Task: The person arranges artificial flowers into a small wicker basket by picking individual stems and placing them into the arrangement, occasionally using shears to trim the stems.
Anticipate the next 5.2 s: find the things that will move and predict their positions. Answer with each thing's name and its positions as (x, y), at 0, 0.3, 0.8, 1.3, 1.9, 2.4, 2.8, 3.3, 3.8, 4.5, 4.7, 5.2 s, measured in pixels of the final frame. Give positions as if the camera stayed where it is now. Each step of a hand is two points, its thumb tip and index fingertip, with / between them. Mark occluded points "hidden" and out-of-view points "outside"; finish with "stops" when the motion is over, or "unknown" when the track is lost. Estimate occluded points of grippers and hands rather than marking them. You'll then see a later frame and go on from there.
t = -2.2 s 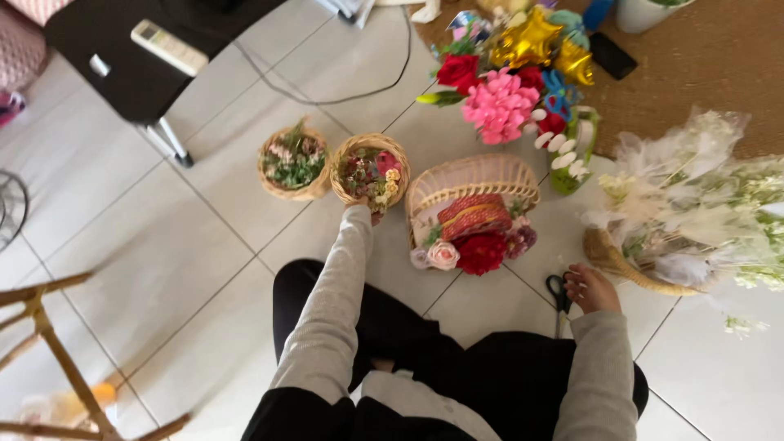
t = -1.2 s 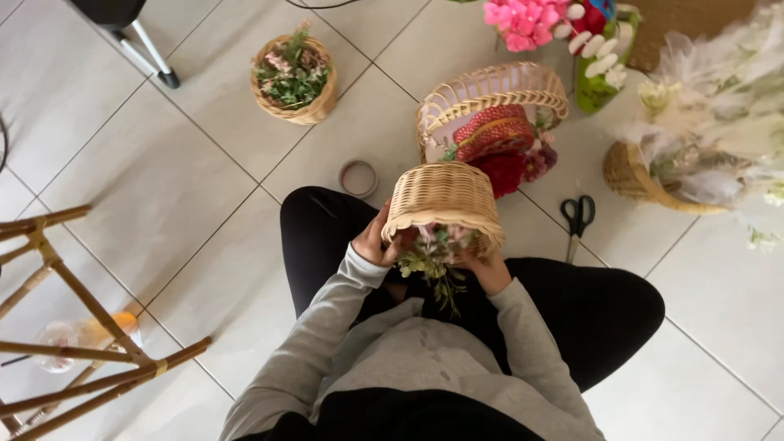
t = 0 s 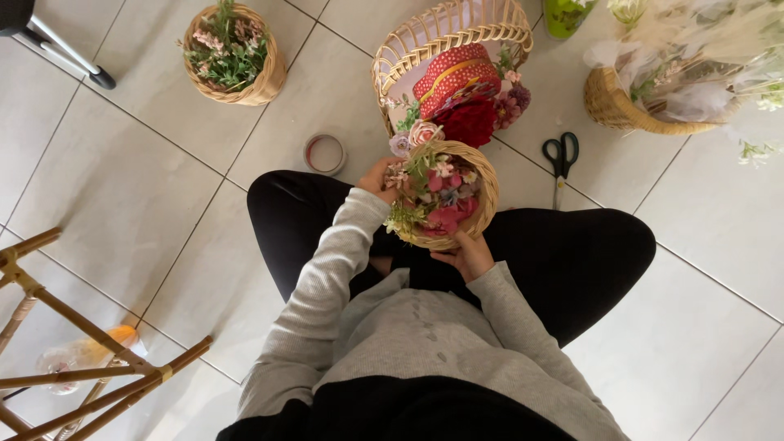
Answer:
small round wicker basket of flower heads: (445, 195) (442, 194) (444, 214) (464, 201) (455, 206) stops
pale pink blossom sprig: hidden hidden hidden (451, 192) (371, 167) (344, 130) (363, 123) (401, 118) (399, 118) (411, 119) stops
yellow-green flower sprig: (410, 196) (457, 187) (416, 220) stops
left hand: (399, 184)/(403, 158) (440, 212)/(437, 199) (440, 216)/(442, 190) (455, 201)/(445, 171) (366, 171)/(370, 175) (358, 147)/(361, 134) (384, 122)/(381, 129) (405, 125)/(407, 114) (403, 125)/(408, 106) (408, 133)/(409, 125) (405, 135)/(408, 124) (408, 136)/(411, 118)
right hand: (448, 228)/(458, 215) (448, 230)/(460, 214) (470, 238)/(471, 229) (486, 207)/(491, 197) (483, 207)/(484, 197) (477, 207)/(481, 198) (478, 210)/(484, 201) stops

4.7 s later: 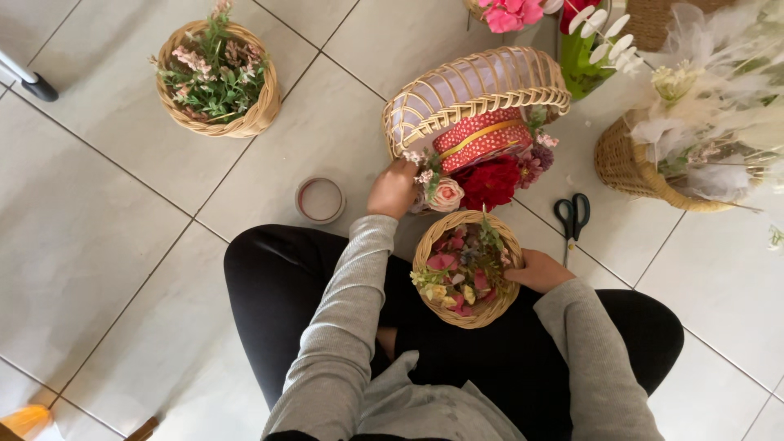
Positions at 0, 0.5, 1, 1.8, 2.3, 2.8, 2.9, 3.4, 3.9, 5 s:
pale pink blossom sprig: (420, 169) (417, 172) (412, 172) (415, 171) (417, 175) (411, 184) (411, 186) (408, 186) (409, 179) (321, 174)
left hand: (410, 183)/(415, 172) (415, 186)/(420, 167) (412, 179)/(418, 166) (403, 180)/(409, 178) (406, 181)/(420, 168) (412, 183)/(419, 174) (411, 184)/(418, 177) (410, 183)/(415, 179) (416, 181)/(419, 175) (332, 166)/(331, 153)
right hand: (494, 274)/(499, 262) (496, 272)/(498, 261) (495, 274)/(498, 263) (491, 272)/(497, 261) (491, 273)/(497, 261) (489, 273)/(495, 262) (490, 275)/(497, 263) (491, 274)/(496, 262) (491, 274)/(497, 261) (501, 261)/(510, 240)

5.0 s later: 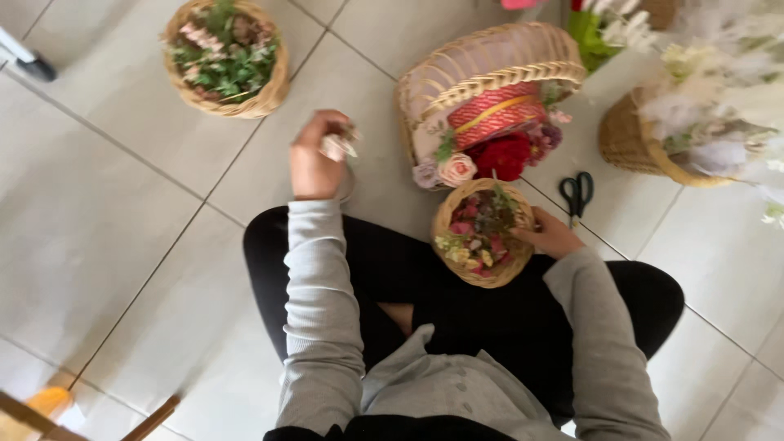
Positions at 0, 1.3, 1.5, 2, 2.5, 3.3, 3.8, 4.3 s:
pale pink blossom sprig: (338, 146) (122, 119) (121, 109) (320, 106) (352, 101) (352, 98) (359, 98) (370, 104)
yellow-green flower sprig: (456, 250) (456, 250) (456, 250) (456, 250) (456, 250) (539, 219) (554, 210) (552, 249)
thin wooden toothpick: hidden hidden hidden (372, 169) (526, 237) hidden hidden hidden
left hand: (349, 138)/(349, 124) (193, 124)/(188, 116) (189, 138)/(188, 133) (353, 176)/(357, 172) (390, 144)/(395, 133) (373, 132)/(378, 127) stops
right hand: (511, 232)/(517, 213) (478, 90)/(485, 43) (421, 96)/(421, 63) (389, 167)/(373, 161) (530, 256)/(530, 250) (510, 221)/(529, 239) (536, 218)/(539, 240) (480, 238)/(485, 226)

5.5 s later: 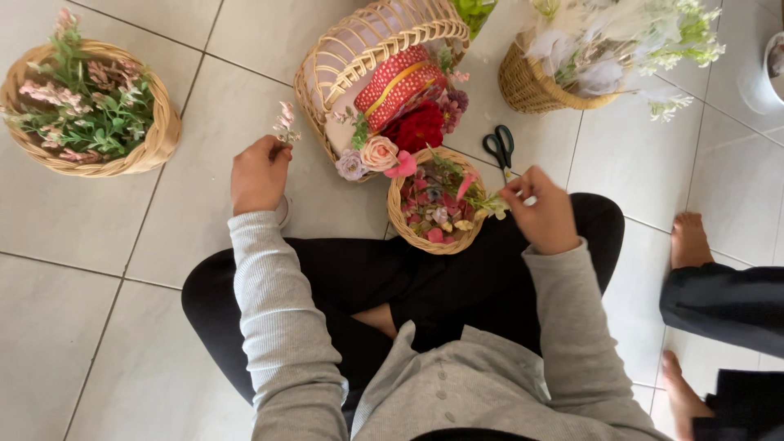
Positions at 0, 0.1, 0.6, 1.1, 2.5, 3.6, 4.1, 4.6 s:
pale pink blossom sprig: (285, 124) (287, 124) (285, 125) (310, 129) (354, 162) (359, 134) (356, 133) (350, 137)
bright pink small flower: (402, 165) (402, 165) (405, 169) (407, 172) (313, 151) (336, 123) (347, 120) (342, 123)
thin wooden toothpick: hidden hidden hidden hidden (470, 124) (589, 161) stops
left hand: (286, 153)/(289, 152) (287, 153)/(286, 152) (286, 150)/(284, 152) (304, 153)/(304, 151) (353, 140)/(353, 138) (336, 153)/(347, 124) (344, 159)/(347, 126) (341, 150)/(346, 130)
right hand: (498, 194)/(524, 198) (490, 204)/(503, 198) (399, 161)/(409, 161) (399, 172)/(412, 176) (432, 151)/(449, 157) (567, 160)/(571, 172) stops

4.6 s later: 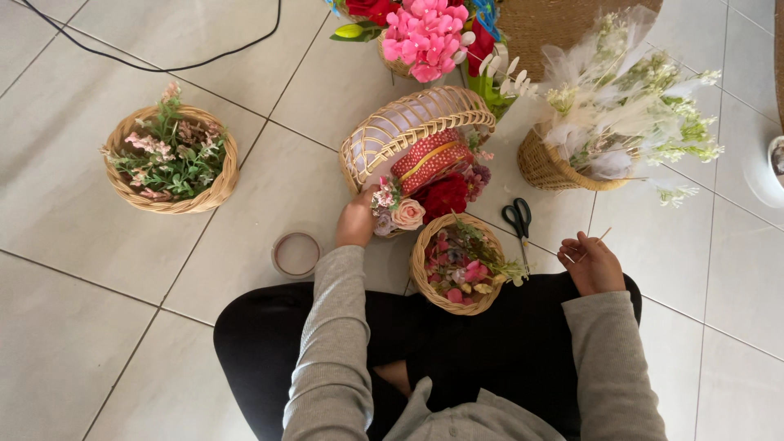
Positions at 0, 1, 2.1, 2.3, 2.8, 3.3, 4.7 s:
pale pink blossom sprig: (383, 196) (377, 198) (475, 259) (447, 229) (371, 184) (373, 199) (387, 188)
bright pink small flower: (385, 184) (374, 182) (487, 263) (506, 242) (639, 232) (633, 232) (627, 230)
thin wooden toothpick: (604, 235) (602, 236) hidden hidden (661, 255) (657, 252) (651, 248)
left hand: (373, 206)/(380, 190) (356, 205)/(363, 183) (486, 275)/(493, 259) (463, 238)/(462, 229) (373, 199)/(362, 201) (383, 201)/(378, 194) (378, 199)/(379, 198)
right hand: (582, 233)/(585, 247) (576, 236)/(585, 251) (481, 283)/(509, 288) (505, 259)/(528, 274) (619, 248)/(636, 264) (615, 247)/(630, 259) (611, 245)/(627, 257)

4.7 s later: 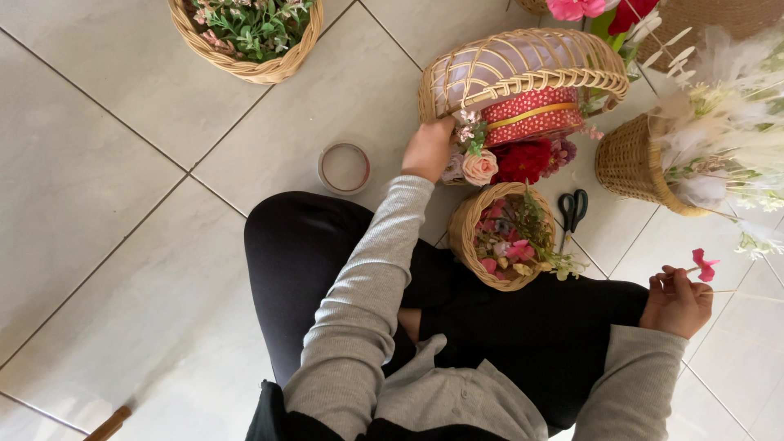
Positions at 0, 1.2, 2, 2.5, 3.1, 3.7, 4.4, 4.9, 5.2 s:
left hand: (450, 138)/(452, 136) (454, 142)/(455, 125) (450, 141)/(449, 132) (445, 143)/(450, 135) (446, 141)/(453, 128) (449, 141)/(458, 117) (439, 140)/(457, 120) (440, 143)/(461, 120) (443, 141)/(464, 114)

